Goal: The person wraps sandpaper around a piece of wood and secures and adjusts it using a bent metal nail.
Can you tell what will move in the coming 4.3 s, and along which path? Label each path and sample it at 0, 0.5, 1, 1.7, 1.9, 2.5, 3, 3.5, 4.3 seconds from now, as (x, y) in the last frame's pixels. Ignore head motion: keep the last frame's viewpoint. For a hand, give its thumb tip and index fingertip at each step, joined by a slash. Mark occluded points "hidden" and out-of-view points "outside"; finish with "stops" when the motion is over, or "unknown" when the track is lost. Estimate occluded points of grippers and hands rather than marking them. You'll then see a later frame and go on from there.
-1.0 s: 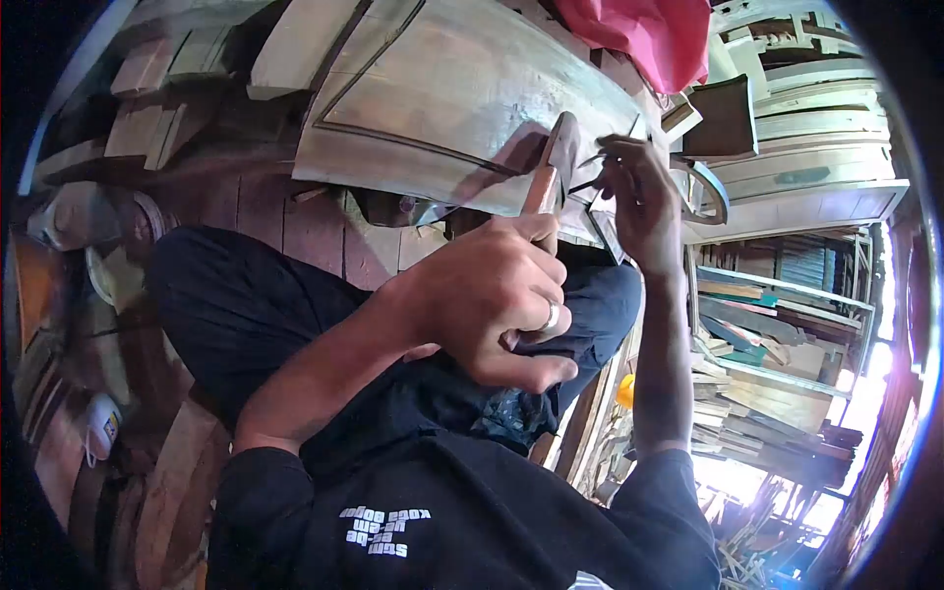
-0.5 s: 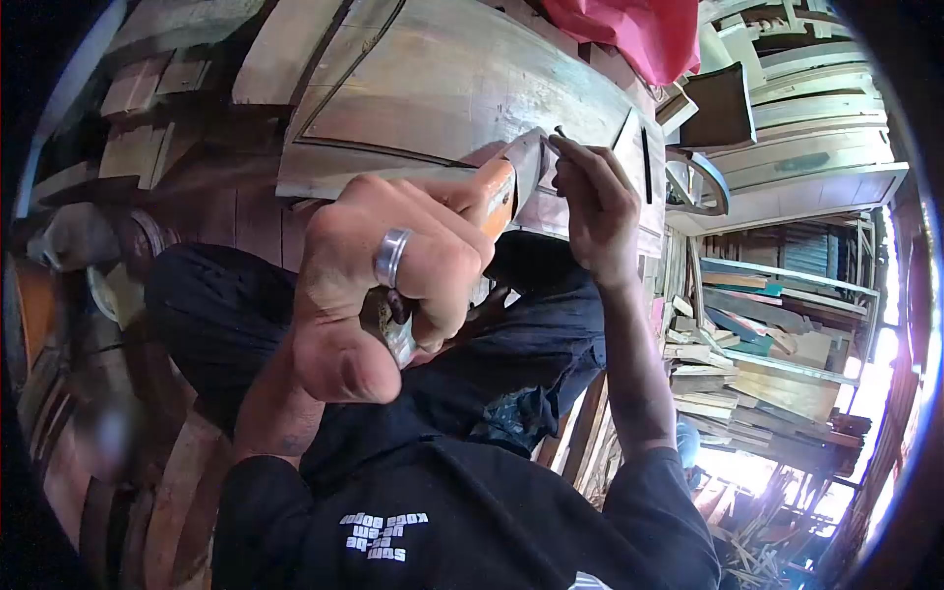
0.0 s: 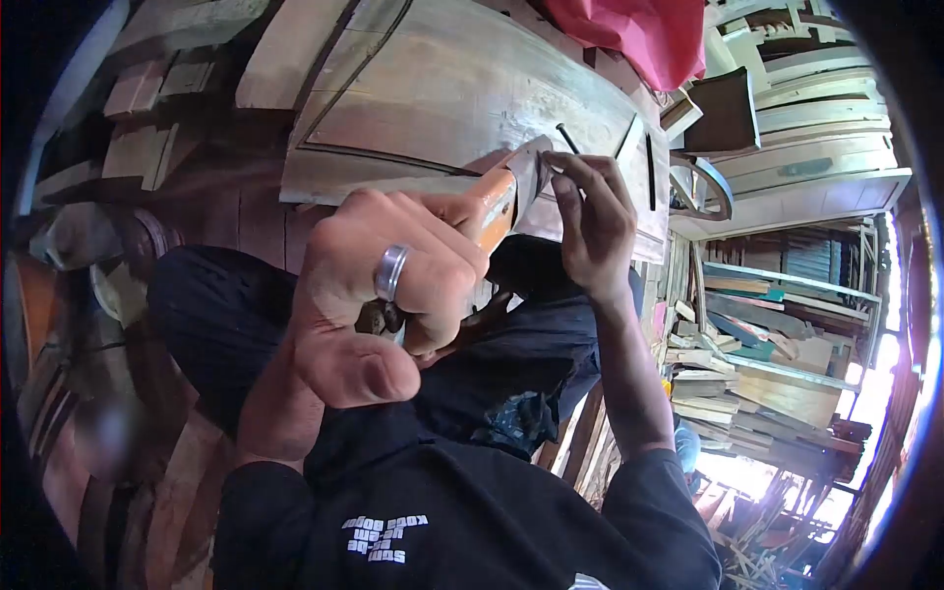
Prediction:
left hand: (359, 431)/(417, 350) (386, 449)/(423, 359) (406, 458)/(427, 359) (387, 433)/(423, 349) (398, 441)/(419, 355) (416, 447)/(426, 358) (412, 452)/(427, 362) (422, 463)/(431, 357) (468, 472)/(438, 362)
right hand: (558, 178)/(553, 153) (562, 179)/(555, 151) (567, 173)/(563, 147) (565, 173)/(562, 159) (560, 174)/(559, 158) (560, 180)/(554, 160) (557, 180)/(552, 158) (562, 175)/(557, 154) (573, 161)/(563, 144)

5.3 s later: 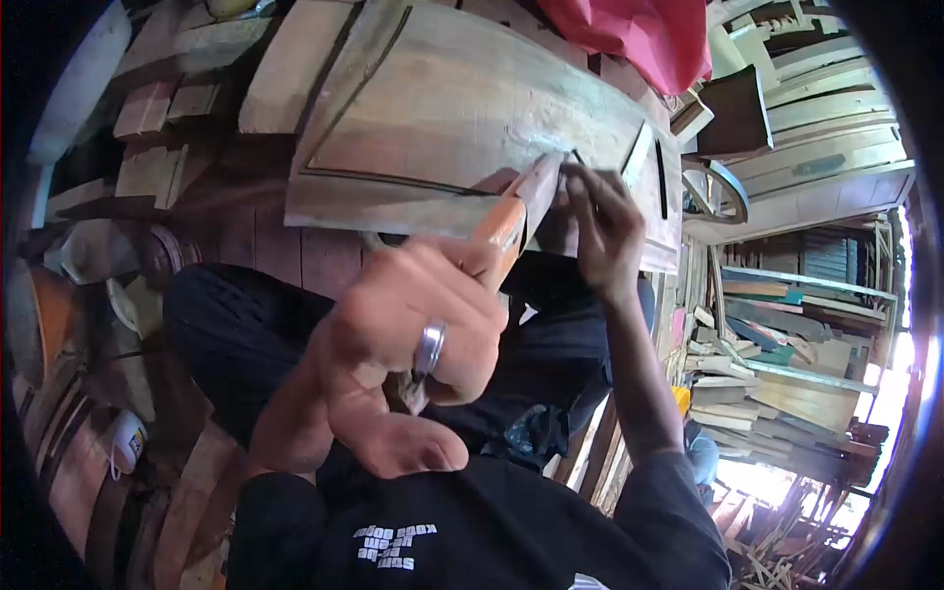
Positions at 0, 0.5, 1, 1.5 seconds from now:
wooden block wrapped with sandpaper: (501, 236) (563, 247) (589, 278) (543, 279)
long metal nail: (578, 158) (594, 200) (574, 230) hidden
small bent metal nail: hidden (633, 162) (578, 171) (564, 168)
left hand: (459, 481)/(430, 396) (570, 433)/(517, 405) (607, 475)/(557, 427) (365, 342)/(487, 351)
right hand: (577, 185)/(569, 166) (645, 173)/(625, 162) (593, 168)/(584, 178) (586, 161)/(578, 175)

